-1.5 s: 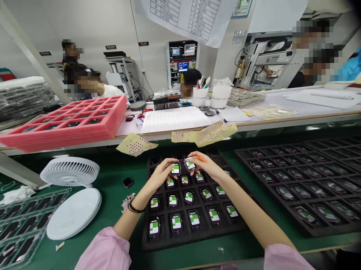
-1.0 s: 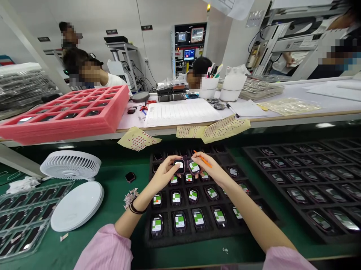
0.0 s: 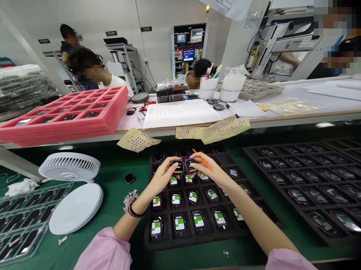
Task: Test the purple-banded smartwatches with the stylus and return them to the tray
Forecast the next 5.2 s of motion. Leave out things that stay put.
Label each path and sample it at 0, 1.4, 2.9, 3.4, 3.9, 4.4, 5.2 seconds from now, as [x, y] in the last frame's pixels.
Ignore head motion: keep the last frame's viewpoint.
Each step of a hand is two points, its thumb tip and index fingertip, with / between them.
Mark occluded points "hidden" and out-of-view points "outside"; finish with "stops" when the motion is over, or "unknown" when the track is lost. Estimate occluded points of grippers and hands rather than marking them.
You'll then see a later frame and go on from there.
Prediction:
left hand: [179, 164]/[181, 160] [176, 161]/[176, 155] [180, 169]/[178, 156] [179, 165]/[180, 163] [178, 163]/[181, 161] [176, 162]/[180, 162] [175, 161]/[177, 161]

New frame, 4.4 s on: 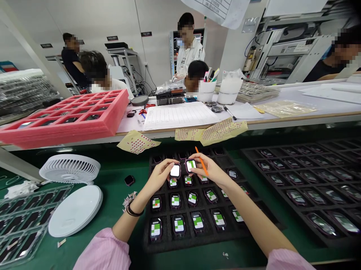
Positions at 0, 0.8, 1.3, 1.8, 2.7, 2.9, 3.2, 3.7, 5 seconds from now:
orange stylus: [201, 161] [201, 161] [203, 160] [200, 161] [201, 164] [199, 165] [196, 166] [193, 175] [225, 172]
purple smartwatch: [175, 170] [172, 168] [175, 169] [169, 168] [174, 167] [175, 166] [183, 173] stops
purple smartwatch: [191, 166] [190, 165] [197, 166] [192, 166] [192, 165] [193, 165] [189, 172] [186, 176] [186, 174]
left hand: [176, 163]/[180, 164] [174, 163]/[176, 162] [180, 173]/[179, 163] [176, 163]/[174, 164] [175, 163]/[177, 159] [181, 176]/[179, 159] [187, 181]/[187, 165] [185, 181]/[188, 167] [184, 180]/[185, 165]
right hand: [189, 169]/[190, 160] [190, 167]/[189, 159] [191, 162]/[192, 161] [189, 173]/[189, 162] [192, 162]/[190, 159] [192, 159]/[189, 158] [187, 166]/[182, 162] [185, 179]/[178, 169] [221, 165]/[201, 170]

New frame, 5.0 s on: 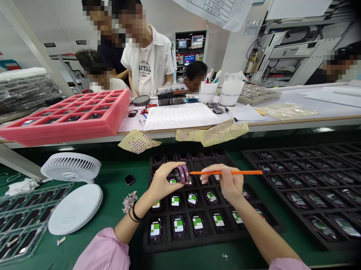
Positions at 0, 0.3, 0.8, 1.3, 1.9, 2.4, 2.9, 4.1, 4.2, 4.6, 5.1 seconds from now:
orange stylus: [226, 173] [224, 177] [225, 182] [224, 183] [230, 179] [199, 170] [201, 168] [208, 159] [205, 159] [199, 164] [186, 168]
purple smartwatch: [181, 175] [182, 176] [182, 176] [184, 178] [183, 176] [181, 174] [183, 173] [176, 165] [173, 166] [170, 171] [170, 171]
purple smartwatch: [186, 174] [187, 175] [187, 175] [189, 177] [189, 176] [188, 172] [190, 171] [201, 166] [199, 165] hidden hidden
left hand: [184, 180]/[186, 165] [186, 181]/[187, 166] [187, 182]/[187, 167] [187, 184]/[188, 167] [185, 182]/[187, 166] [188, 182]/[187, 163] [189, 181]/[186, 163] [183, 169]/[181, 162] [179, 170]/[177, 166] [168, 178]/[167, 178] [155, 188]/[158, 184]
right hand: [221, 166]/[201, 170] [217, 173]/[199, 179] [215, 175]/[199, 180] [215, 177]/[198, 183] [216, 172]/[205, 178] [185, 177]/[198, 173] [190, 170]/[201, 171] [199, 164]/[204, 163] [199, 167]/[203, 164] [195, 170]/[197, 168] [180, 176]/[182, 174]

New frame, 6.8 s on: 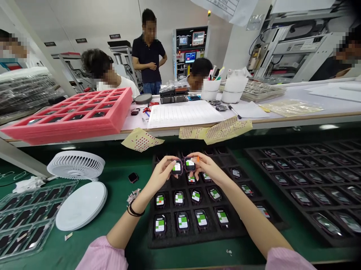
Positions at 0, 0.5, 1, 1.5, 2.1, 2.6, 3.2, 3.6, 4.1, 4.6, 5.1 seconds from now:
left hand: [178, 161]/[179, 160] [180, 165]/[178, 161] [178, 162]/[178, 159] [182, 172]/[179, 155] [176, 162]/[176, 154] [174, 160]/[176, 155] [175, 161]/[176, 160] [175, 160]/[177, 159] [174, 159]/[178, 159] [178, 163]/[178, 159] [176, 163]/[177, 155]
right hand: [191, 159]/[187, 158] [189, 163]/[186, 158] [190, 160]/[187, 159] [192, 160]/[188, 158] [188, 168]/[186, 158] [189, 163]/[187, 158] [189, 163]/[188, 160] [189, 162]/[187, 160] [191, 159]/[187, 160] [192, 158]/[188, 159] [190, 163]/[187, 158]

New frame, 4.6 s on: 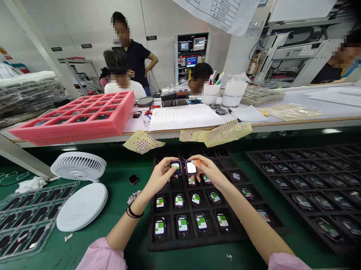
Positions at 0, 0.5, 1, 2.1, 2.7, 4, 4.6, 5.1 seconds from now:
orange stylus: [199, 162] [198, 161] [198, 162] [198, 163] [199, 159] hidden [191, 170] [194, 174]
purple smartwatch: [175, 167] [175, 165] [174, 168] [172, 171] [173, 165] [175, 165] [180, 177] [180, 182]
purple smartwatch: [191, 167] [189, 166] [191, 168] [194, 169] [191, 164] [196, 165] [186, 174] [187, 181]
left hand: [178, 165]/[178, 161] [177, 165]/[177, 158] [175, 163]/[177, 162] [177, 164]/[175, 167] [178, 168]/[176, 160] [180, 172]/[177, 157] [182, 182]/[187, 170] [188, 186]/[191, 171]
right hand: [192, 161]/[188, 162] [190, 166]/[187, 160] [189, 163]/[187, 162] [190, 162]/[189, 163] [191, 163]/[189, 158] [195, 156]/[192, 159] [182, 178]/[180, 166] [187, 184]/[180, 173]

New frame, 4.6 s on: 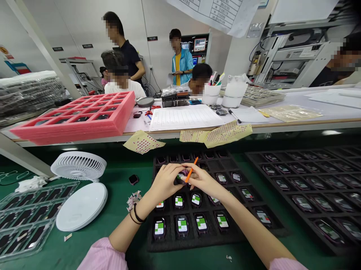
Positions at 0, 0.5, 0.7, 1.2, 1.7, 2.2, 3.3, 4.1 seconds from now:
orange stylus: [191, 170] [194, 174] [192, 173] [193, 174] [223, 177] [223, 182] [201, 177] [196, 193]
left hand: [182, 182]/[187, 170] [188, 186]/[191, 172] [188, 188]/[191, 172] [188, 187]/[191, 172] [189, 185]/[187, 168] [189, 186]/[186, 170] [177, 168]/[186, 171] [176, 170]/[190, 176]
right hand: [183, 178]/[180, 167] [187, 184]/[180, 174] [187, 186]/[179, 173] [184, 184]/[179, 173] [226, 166]/[207, 180] [224, 170]/[203, 182] [189, 181]/[195, 187] [182, 187]/[185, 200]

